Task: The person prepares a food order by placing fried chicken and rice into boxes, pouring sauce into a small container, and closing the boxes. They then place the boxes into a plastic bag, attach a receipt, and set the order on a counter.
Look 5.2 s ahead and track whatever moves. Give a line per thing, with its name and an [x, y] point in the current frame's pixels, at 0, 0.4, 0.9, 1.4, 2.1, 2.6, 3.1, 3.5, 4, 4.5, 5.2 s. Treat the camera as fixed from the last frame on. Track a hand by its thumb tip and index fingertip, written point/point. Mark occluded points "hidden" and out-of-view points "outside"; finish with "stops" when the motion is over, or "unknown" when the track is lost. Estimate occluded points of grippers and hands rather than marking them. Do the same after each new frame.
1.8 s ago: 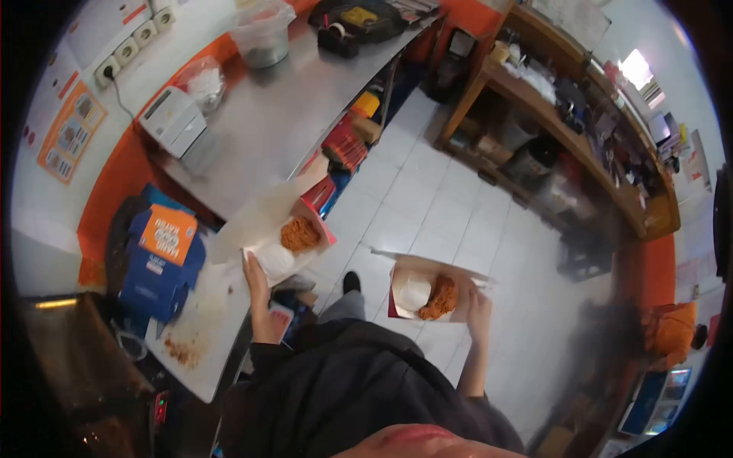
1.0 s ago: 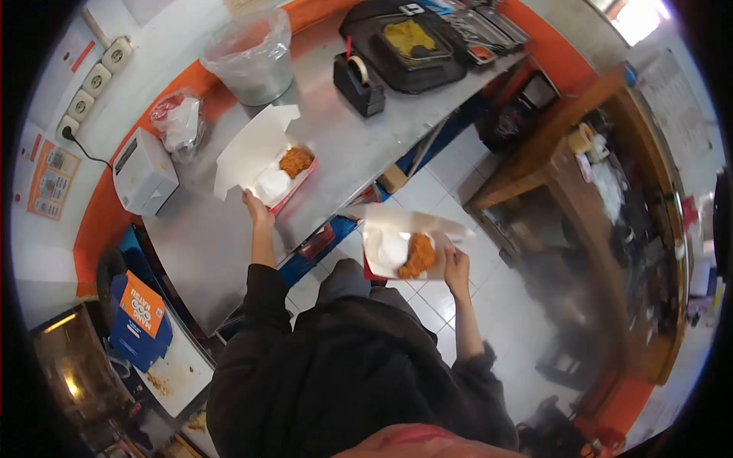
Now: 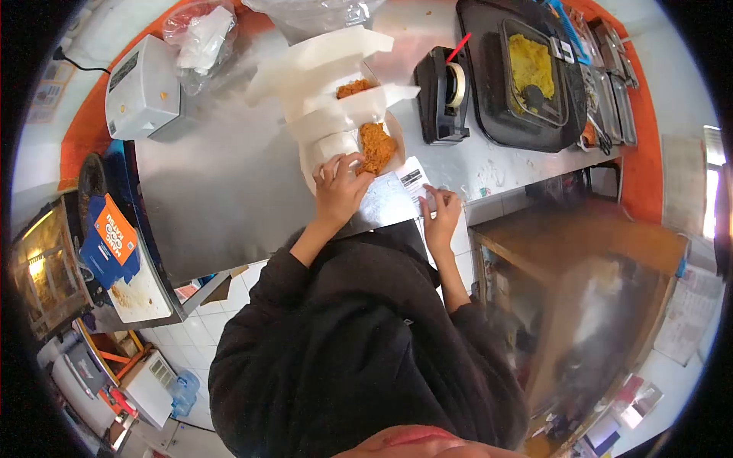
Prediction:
red and white chicken meal box: [349, 149] [357, 145] [376, 136] stops
small white paper receipt: [413, 179] [399, 184] stops
steel sauce pan lid: hidden hidden hidden hidden [653, 85] [645, 81] [642, 78] [618, 41] [613, 38] stops
small clear sauce pouch: hidden hidden hidden hidden hidden hidden hidden [606, 43] [651, 79] hidden hidden
left hand: [371, 180]/[370, 178] [378, 178]/[379, 174] [485, 169]/[479, 173] [614, 207]/[613, 205] [612, 63]/[614, 57] [585, 47]/[585, 43] [581, 44]/[581, 40] [607, 47]/[604, 46] [648, 76]/[646, 73] [645, 91]/[643, 89] [660, 112]/[657, 112]
right hand: [422, 196]/[429, 183] [435, 181]/[432, 176] [547, 191]/[544, 188] [610, 226]/[609, 224] [640, 155]/[639, 153] [638, 76]/[637, 72] [638, 73]/[637, 68] [615, 39]/[615, 34] [656, 85]/[651, 82] [667, 108]/[666, 107] [665, 117]/[663, 115]

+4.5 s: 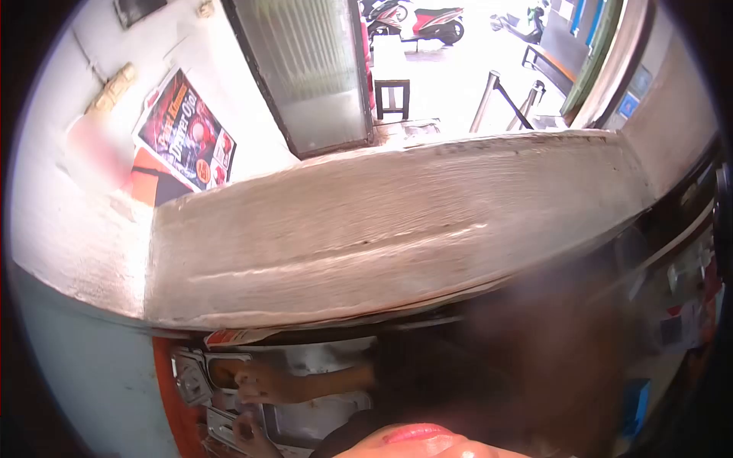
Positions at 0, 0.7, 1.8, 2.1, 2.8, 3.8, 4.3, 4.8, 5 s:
small black-handled ladle: [235, 377] [235, 377] [235, 377] [236, 377] [236, 372] [227, 386] [228, 394] stops
small clear sauce pouch: hidden hidden outside outside [208, 424] [225, 406] stops
left hand: [252, 413]/[249, 409] [276, 421]/[279, 423] outside/[244, 457] outside/[228, 451] [218, 420]/[198, 417] [233, 401]/[217, 401] stops
right hand: [246, 401]/[246, 395] [279, 426]/[276, 419] [234, 398]/[233, 391] [248, 382]/[245, 376] [244, 373]/[245, 371] [252, 388]/[251, 385] stops

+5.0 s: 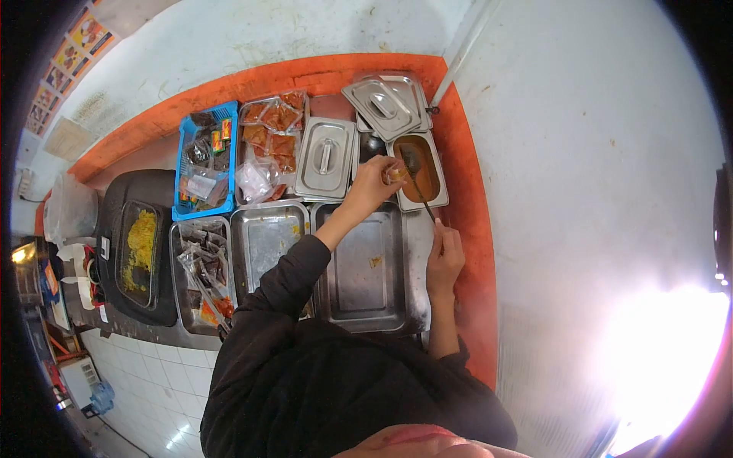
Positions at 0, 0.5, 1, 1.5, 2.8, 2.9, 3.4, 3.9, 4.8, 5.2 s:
small clear sauce pouch: [394, 174] [393, 168] [411, 195] [431, 327] [107, 355] [103, 347] [82, 307] [76, 319] hidden hidden
left hand: [404, 181]/[397, 158] [401, 177]/[397, 154] [418, 209]/[422, 177] [414, 299]/[416, 292] [109, 383]/[114, 390] [119, 404]/[126, 411] [145, 411]/[149, 416] [107, 356]/[112, 363] [116, 346]/[120, 344] [138, 334]/[143, 333]
right hand: [437, 228]/[439, 218] [433, 200]/[438, 194] [425, 210]/[432, 208] [459, 352]/[463, 342] [101, 346]/[103, 344] [97, 341]/[99, 338] [75, 302]/[76, 300] [86, 298]/[84, 295] [252, 166]/[257, 168] [258, 162]/[262, 162]

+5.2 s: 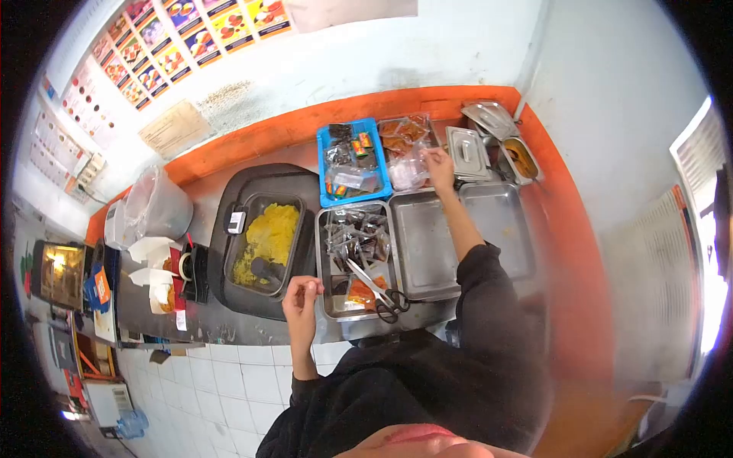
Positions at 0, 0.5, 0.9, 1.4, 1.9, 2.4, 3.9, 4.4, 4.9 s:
small black-handled ladle: [521, 163] [521, 163] [521, 163] [521, 163] [521, 163] [521, 163] [525, 165] [536, 160] [532, 157]
small clear sauce pouch: [423, 157] [416, 253] [465, 304] [440, 317] [492, 265] [502, 240] [511, 143] [513, 152] [513, 154]
left hand: [311, 281]/[316, 282] [405, 258]/[409, 246] [446, 290]/[442, 290] [443, 314]/[435, 317] [488, 265]/[480, 269] [500, 253]/[511, 225] [519, 151]/[510, 134] [519, 159]/[512, 143] [521, 159]/[512, 144]
right hand: [424, 149]/[425, 150] [436, 256]/[452, 235] [491, 313]/[502, 308] [448, 323]/[445, 325] [502, 270]/[507, 261] [506, 251]/[507, 233] [540, 183]/[539, 183] [551, 183]/[549, 182] [550, 179]/[549, 177]

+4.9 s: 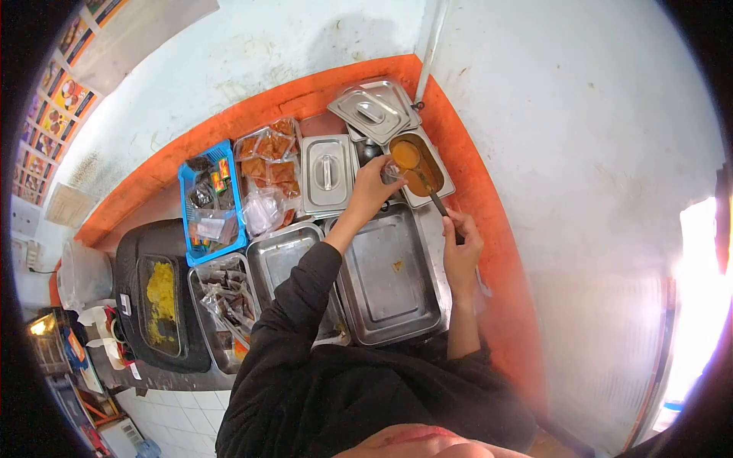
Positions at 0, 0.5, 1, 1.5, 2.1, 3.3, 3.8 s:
small clear sauce pouch: [392, 173] [395, 171] [397, 171] [399, 163] [323, 190] [224, 372] [198, 443]
left hand: [405, 179]/[392, 155] [406, 177]/[393, 157] [405, 178]/[396, 158] [407, 175]/[397, 149] [330, 191]/[313, 171] [228, 380]/[210, 369] [202, 457]/[199, 453]
right hand: [447, 217]/[447, 211] [449, 216]/[450, 208] [447, 214]/[449, 204] [425, 189]/[426, 178] [365, 130]/[365, 129] [237, 371]/[224, 365] [192, 430]/[189, 427]

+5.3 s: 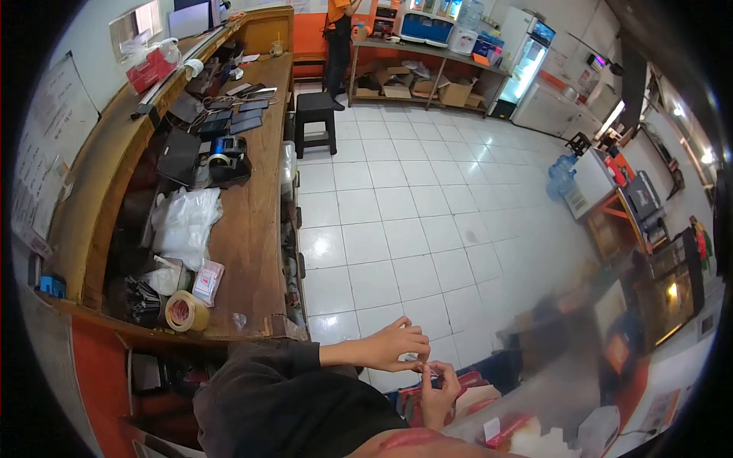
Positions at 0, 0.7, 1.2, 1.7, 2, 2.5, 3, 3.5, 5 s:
small clear sauce pouch: [421, 365] [431, 260] [432, 196] [427, 178] [451, 198] [521, 378] outside [535, 454] outside
red pen: hidden hidden hidden hidden hidden hidden hidden outside [513, 432]
left hand: [420, 364]/[418, 358] [430, 241]/[428, 235] [429, 175]/[427, 170] [425, 159]/[419, 153] [453, 177]/[448, 168] [538, 261]/[535, 253] [577, 345]/[577, 347] [568, 401]/[569, 406] [502, 424]/[503, 431]
right hand: [426, 365]/[430, 364] [436, 244]/[438, 243] [434, 179]/[436, 178] [433, 161]/[437, 162] [465, 180]/[471, 184] [536, 373]/[536, 380] outside [553, 455]/[552, 457] [497, 435]/[496, 438]

